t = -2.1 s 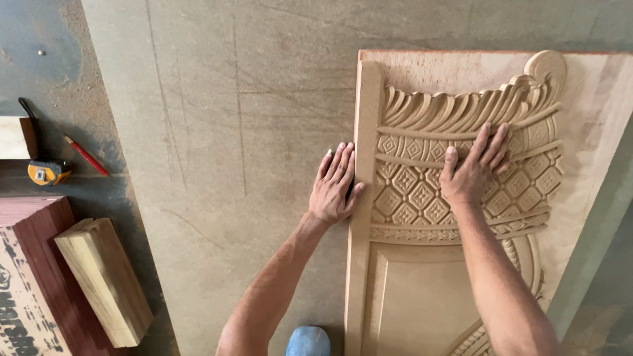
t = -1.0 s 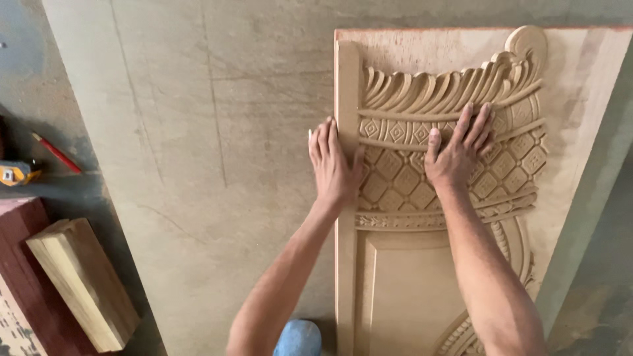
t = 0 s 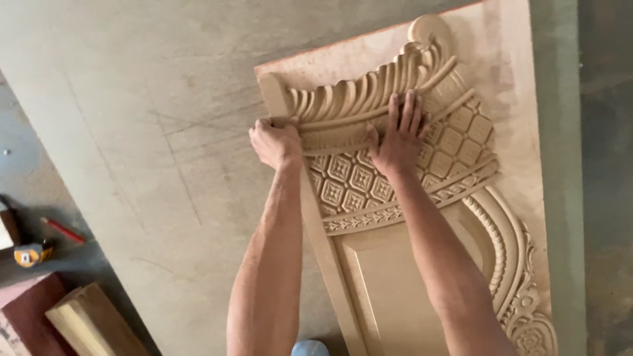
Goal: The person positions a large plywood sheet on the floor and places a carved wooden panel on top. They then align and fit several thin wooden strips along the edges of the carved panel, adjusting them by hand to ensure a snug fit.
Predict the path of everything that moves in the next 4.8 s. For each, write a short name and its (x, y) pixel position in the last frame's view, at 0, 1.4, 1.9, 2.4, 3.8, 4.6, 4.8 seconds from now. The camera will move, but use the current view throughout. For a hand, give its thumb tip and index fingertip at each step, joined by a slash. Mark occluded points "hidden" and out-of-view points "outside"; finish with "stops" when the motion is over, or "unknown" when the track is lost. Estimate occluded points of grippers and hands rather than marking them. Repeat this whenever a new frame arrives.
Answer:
carved wooden panel: (401, 213) (411, 233) (421, 233) (411, 234) (408, 238) (362, 225) (362, 225)
left hand: (292, 121)/(277, 125) (433, 76)/(427, 54) (443, 72)/(436, 55) (428, 82)/(426, 62) (339, 265)/(323, 247) (332, 252)/(315, 231) (336, 228)/(324, 204)
right hand: (371, 125)/(398, 95) (379, 169)/(405, 141) (382, 172)/(405, 144) (371, 175)/(400, 146) (386, 162)/(418, 134) outside outside

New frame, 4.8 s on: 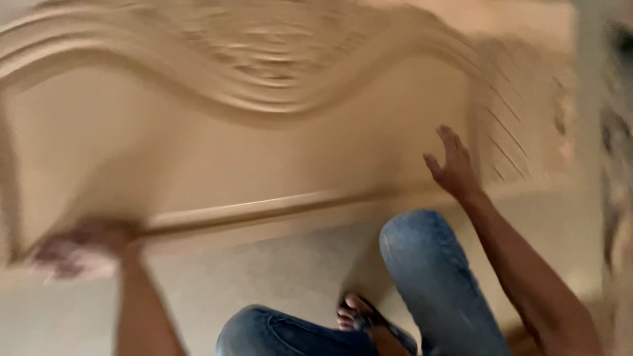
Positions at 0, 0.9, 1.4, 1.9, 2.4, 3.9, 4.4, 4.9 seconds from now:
carved wooden panel: (267, 138) (489, 110) (549, 83) (539, 83) (568, 87) (582, 139) (568, 206) (514, 180)
left hand: (124, 227)/(87, 243) (563, 213)/(581, 183) (555, 204)/(570, 183) (548, 209)/(555, 186) (582, 85)/(585, 55) (619, 73)/(600, 61) outside/(624, 73) (553, 183)/(545, 200)
right hand: (428, 158)/(441, 131) (573, 215)/(587, 209) (592, 174)/(605, 169) (590, 149)/(603, 142) (593, 153)/(603, 146) (628, 32)/(631, 4) outside (546, 65)/(550, 46)

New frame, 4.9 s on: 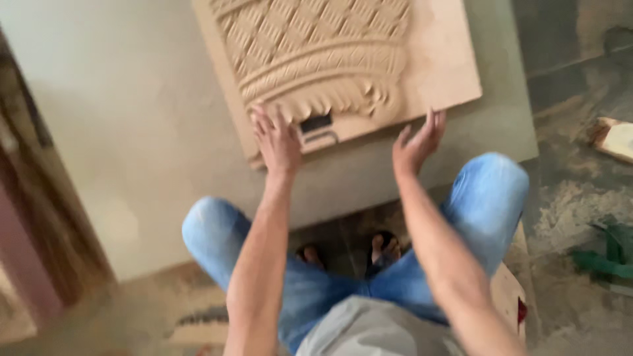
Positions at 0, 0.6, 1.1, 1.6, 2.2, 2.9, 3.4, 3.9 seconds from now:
carved wooden panel: (307, 59) (319, 37) (330, 27) (333, 29) (338, 24) (350, 20) (350, 15) (351, 15)
left hand: (291, 131)/(277, 107) (256, 122)/(250, 93) (267, 117)/(257, 84) (260, 107)/(259, 79) (275, 90)/(259, 87) (283, 82)/(262, 79) stops
right hand: (409, 131)/(430, 113) (386, 97)/(389, 70) (394, 89)/(389, 59) (399, 88)/(394, 60) (403, 89)/(407, 58) (417, 83)/(418, 54) (423, 76)/(423, 52) (422, 75)/(425, 51)

